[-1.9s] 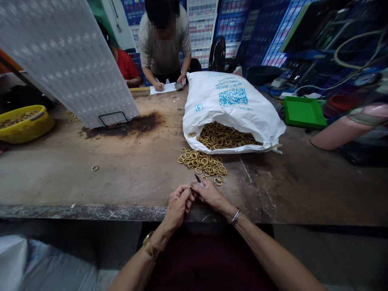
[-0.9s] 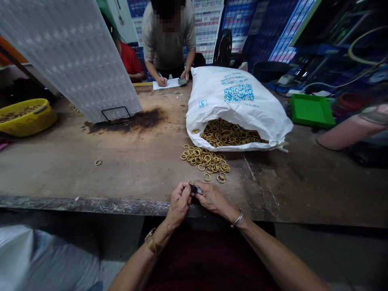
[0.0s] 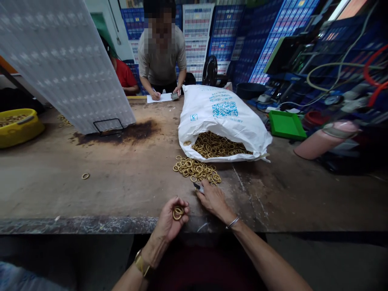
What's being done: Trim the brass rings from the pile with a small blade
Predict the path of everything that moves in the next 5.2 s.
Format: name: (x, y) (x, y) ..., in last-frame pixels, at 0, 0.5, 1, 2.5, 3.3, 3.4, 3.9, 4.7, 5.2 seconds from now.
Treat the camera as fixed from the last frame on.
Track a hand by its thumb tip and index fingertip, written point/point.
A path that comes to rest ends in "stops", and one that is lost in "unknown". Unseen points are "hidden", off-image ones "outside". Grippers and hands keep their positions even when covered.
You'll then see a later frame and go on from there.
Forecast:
small blade with pale handle: (199, 187) (196, 195) (195, 189) (192, 187) (198, 185) (199, 185) (193, 188) (193, 186) (187, 201)
brass ring: hidden hidden hidden hidden (188, 191) (186, 192) (184, 196) (184, 196) (180, 197)
left hand: (180, 198)/(181, 202) (187, 196)/(185, 202) (186, 197)/(186, 203) (183, 204)/(186, 211) (176, 193)/(175, 194) (178, 193)/(178, 191) (185, 196)/(184, 201) stops
right hand: (199, 191)/(201, 187) (189, 198)/(190, 198) (187, 193)/(189, 198) (194, 191)/(192, 189) (190, 190)/(191, 192) (189, 192)/(191, 193) (185, 192)/(189, 197) (186, 189)/(187, 193) (189, 204)/(187, 206)

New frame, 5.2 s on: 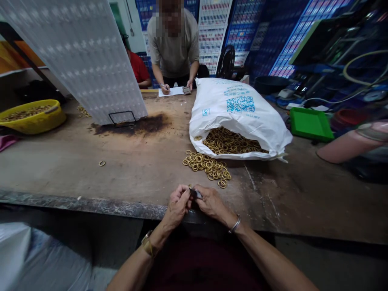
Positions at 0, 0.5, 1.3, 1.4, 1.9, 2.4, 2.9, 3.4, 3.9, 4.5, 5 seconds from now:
small blade with pale handle: (196, 194) (196, 193) (207, 172) (207, 171) (207, 174) (204, 179) (205, 177) (204, 178) (206, 177) (204, 179) (204, 180)
handful of brass rings: hidden hidden (181, 208) (182, 207) hidden hidden hidden hidden (190, 199) stops
brass ring: hidden hidden hidden hidden (194, 176) (193, 180) (195, 180) (196, 183) stops
left hand: (190, 189)/(190, 195) (192, 195)/(190, 203) (184, 189)/(186, 197) (185, 189)/(186, 197) (190, 178)/(190, 179) (194, 178)/(194, 185) (197, 183)/(198, 186) (198, 185)/(197, 188) stops
right hand: (197, 197)/(196, 199) (200, 195)/(197, 196) (207, 173)/(206, 171) (207, 171)/(206, 171) (198, 174)/(199, 178) (195, 180)/(196, 184) (198, 181)/(198, 183) (197, 181)/(197, 184) stops

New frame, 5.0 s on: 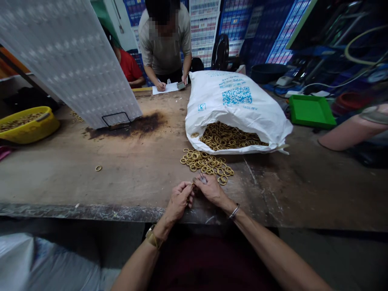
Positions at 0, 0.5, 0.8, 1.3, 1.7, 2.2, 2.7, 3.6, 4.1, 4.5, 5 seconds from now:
small blade with pale handle: (203, 179) (204, 181) (201, 185) (206, 175) (204, 180) (203, 179) (202, 189) (208, 184) (206, 183) (206, 188) (203, 182)
handful of brass rings: (187, 200) (185, 198) (185, 198) (187, 191) hidden hidden hidden hidden hidden hidden hidden
brass ring: hidden hidden hidden hidden hidden (200, 195) (196, 191) (196, 188) stops
left hand: (193, 185)/(194, 189) (192, 181)/(191, 186) (192, 182)/(190, 187) (196, 188)/(195, 185) (196, 187)/(195, 188) (188, 183)/(186, 184) (191, 188)/(190, 188) (199, 192)/(197, 198) (197, 191)/(198, 192) (194, 188)/(193, 185) (195, 192)/(196, 192)
right hand: (195, 180)/(197, 185) (195, 182)/(195, 177) (193, 185)/(191, 183) (196, 181)/(197, 183) (195, 181)/(195, 182) (201, 185)/(200, 184) (203, 193)/(202, 192) (200, 190)/(200, 190) (198, 187)/(199, 192) (199, 190)/(197, 192) (195, 186)/(197, 191)

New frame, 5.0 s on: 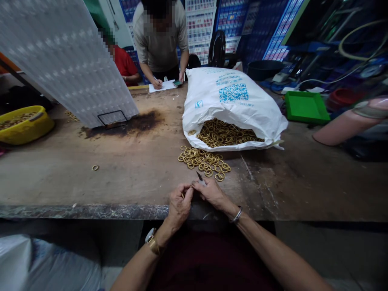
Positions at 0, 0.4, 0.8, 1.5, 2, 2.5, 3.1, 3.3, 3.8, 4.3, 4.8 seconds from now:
small blade with pale handle: (201, 179) (199, 178) (195, 189) (195, 190) (194, 190) (194, 178) (199, 177) (198, 178) (197, 178) (196, 181) (196, 181)
left hand: (192, 189)/(194, 189) (189, 187)/(190, 191) (188, 186)/(189, 190) (187, 186)/(188, 191) (187, 186)/(188, 192) (184, 189)/(185, 196) (184, 187)/(183, 196) (187, 189)/(184, 196) (188, 185)/(189, 196) (189, 184)/(190, 193) (190, 186)/(189, 191)
right hand: (193, 183)/(195, 188) (192, 183)/(194, 190) (196, 193)/(195, 195) (196, 194)/(195, 196) (195, 194)/(195, 197) (196, 185)/(195, 187) (190, 182)/(192, 190) (189, 185)/(193, 190) (188, 184)/(193, 192) (187, 187)/(185, 183) (188, 185)/(189, 190)

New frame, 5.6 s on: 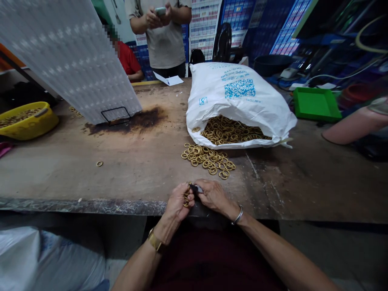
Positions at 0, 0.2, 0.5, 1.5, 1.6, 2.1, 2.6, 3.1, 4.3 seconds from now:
small blade with pale handle: (196, 188) (196, 188) (203, 181) (215, 170) (214, 171) (210, 171) (205, 173) (198, 187) (205, 163)
handful of brass rings: (186, 200) (185, 200) (185, 201) (190, 189) (194, 191) hidden hidden hidden (189, 201)
brass ring: hidden hidden hidden (208, 177) (205, 182) (201, 182) (196, 181) (192, 185) hidden
left hand: (191, 182)/(188, 188) (191, 183)/(187, 188) (191, 184)/(189, 186) (200, 185)/(201, 184) (200, 188)/(203, 182) (202, 188)/(204, 188) (197, 182)/(197, 186) (194, 182)/(194, 185) (193, 184)/(193, 190)
right hand: (200, 191)/(197, 193) (200, 191)/(197, 192) (206, 182)/(203, 181) (212, 174)/(209, 172) (208, 175)/(206, 173) (199, 175)/(201, 177) (196, 178)/(198, 182) (201, 190)/(199, 192) (205, 165)/(207, 164)

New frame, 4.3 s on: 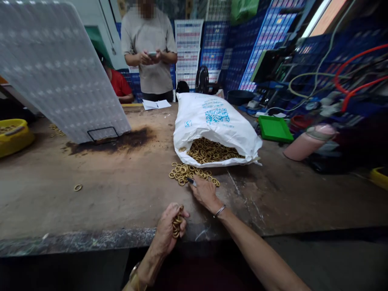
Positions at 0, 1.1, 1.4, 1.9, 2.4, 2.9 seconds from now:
small blade with pale handle: (192, 182) (195, 191) (194, 193) (191, 195) (187, 207) (186, 208)
handful of brass rings: (176, 224) (178, 221) (172, 210) (178, 226) hidden hidden
brass ring: hidden (184, 198) (183, 201) (183, 203) (179, 205) (179, 206)
left hand: (180, 205)/(180, 212) (181, 198)/(181, 199) (182, 201)/(184, 206) (183, 204)/(184, 208) (180, 203)/(181, 207) (178, 203)/(180, 211)
right hand: (192, 184)/(194, 183) (186, 197)/(188, 196) (184, 198)/(185, 198) (183, 200)/(185, 203) (188, 211)/(186, 213) (188, 211)/(185, 214)

